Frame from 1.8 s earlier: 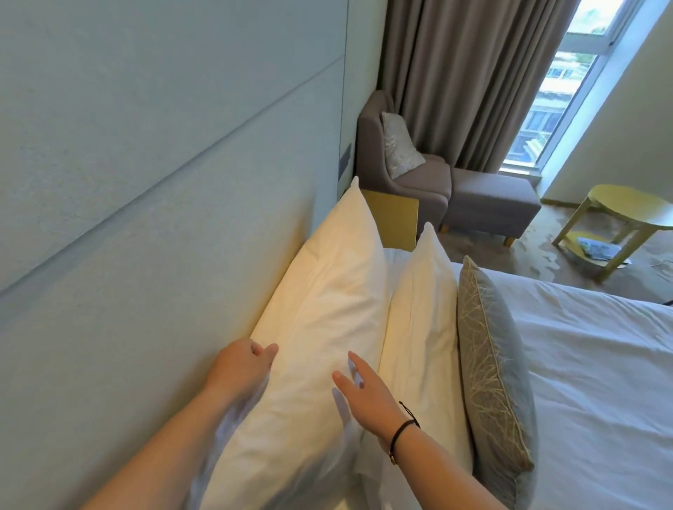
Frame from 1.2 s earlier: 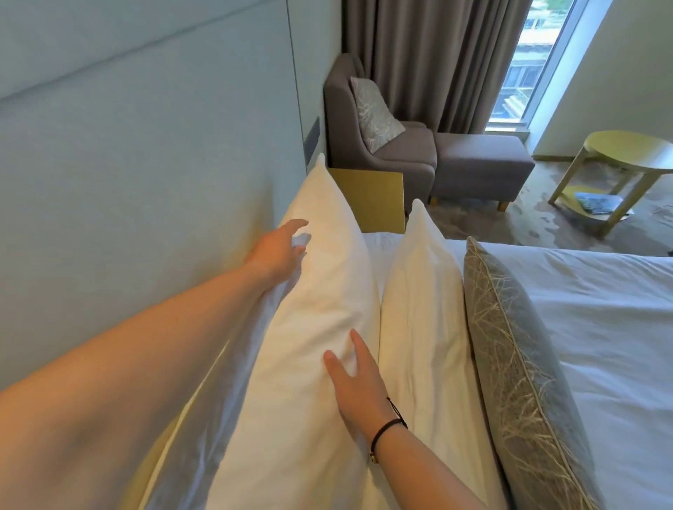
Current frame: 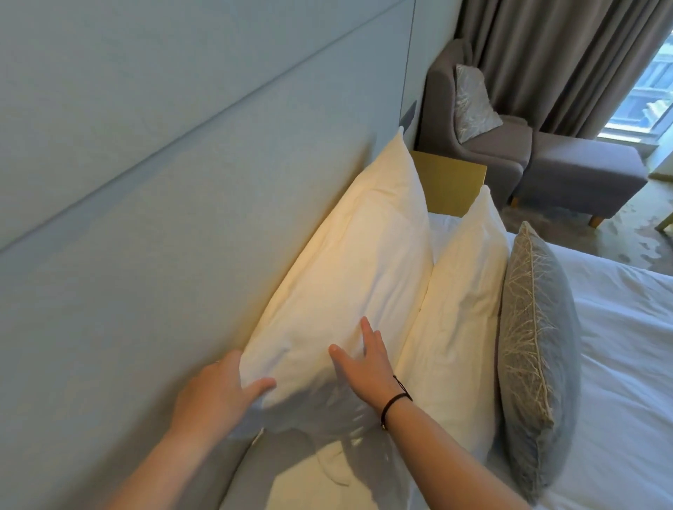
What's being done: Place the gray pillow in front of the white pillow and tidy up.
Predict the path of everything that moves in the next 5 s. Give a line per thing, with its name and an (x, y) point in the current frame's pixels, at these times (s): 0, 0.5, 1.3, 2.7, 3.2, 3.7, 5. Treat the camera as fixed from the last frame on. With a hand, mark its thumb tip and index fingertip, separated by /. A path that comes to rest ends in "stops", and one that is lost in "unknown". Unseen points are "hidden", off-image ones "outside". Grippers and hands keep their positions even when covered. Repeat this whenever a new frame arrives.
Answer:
smaller white pillow: (457, 326) (457, 326) (457, 326) (440, 347) (435, 348) (444, 350) (465, 311)
gray patterned pillow: (539, 352) (539, 352) (539, 352) (539, 352) (539, 352) (537, 351) (524, 349)
left hand: (277, 379)/(243, 377) (262, 380)/(225, 412) (219, 364)/(214, 362) (403, 400)/(400, 421) (373, 397)/(363, 398) (435, 324)/(430, 320) (541, 284)/(521, 265)
right hand: (330, 344)/(362, 315) (319, 339)/(350, 310) (317, 355)/(340, 321) (430, 432)/(453, 398) (422, 430)/(425, 405) (552, 338)/(561, 341) (560, 350)/(563, 351)

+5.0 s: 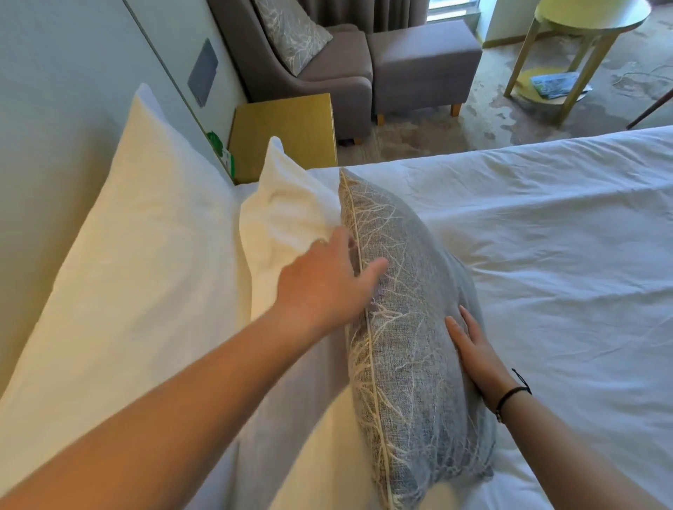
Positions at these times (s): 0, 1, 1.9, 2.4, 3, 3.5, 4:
smaller white pillow: (300, 352) (300, 352) (284, 439) (279, 430) (287, 413) (298, 382) (312, 351)
gray patterned pillow: (410, 336) (361, 334) (342, 401) stops
left hand: (384, 261)/(354, 239) (332, 334)/(321, 303) outside outside outside outside (263, 466)/(224, 422)
right hand: (448, 317)/(456, 302) (394, 310)/(401, 305) (196, 463)/(194, 464) outside/(209, 509) (225, 294)/(236, 292) (232, 307)/(246, 301) (238, 297)/(256, 293)

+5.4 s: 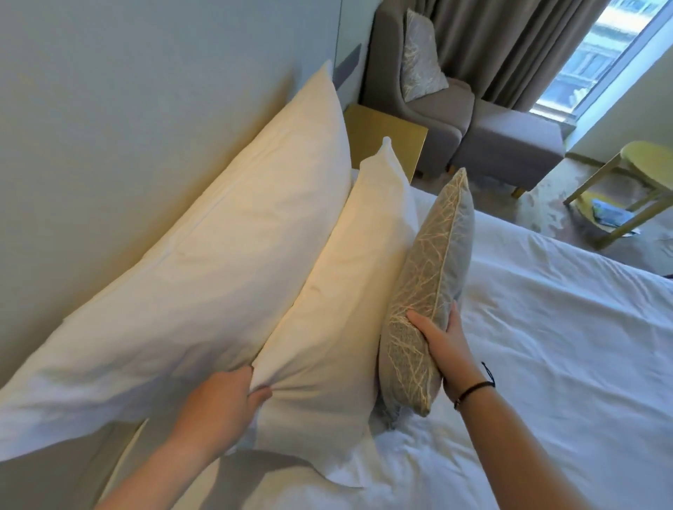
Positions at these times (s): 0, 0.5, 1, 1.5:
smaller white pillow: (339, 310) (347, 269) stops
gray patterned pillow: (428, 294) (434, 294) (414, 285) (399, 275)
left hand: (273, 383)/(252, 391) (438, 331)/(388, 295) (387, 292)/(366, 306) (377, 278)/(352, 294)
right hand: (405, 313)/(442, 297) (449, 313)/(446, 296) (429, 303)/(428, 310) (411, 289)/(411, 299)

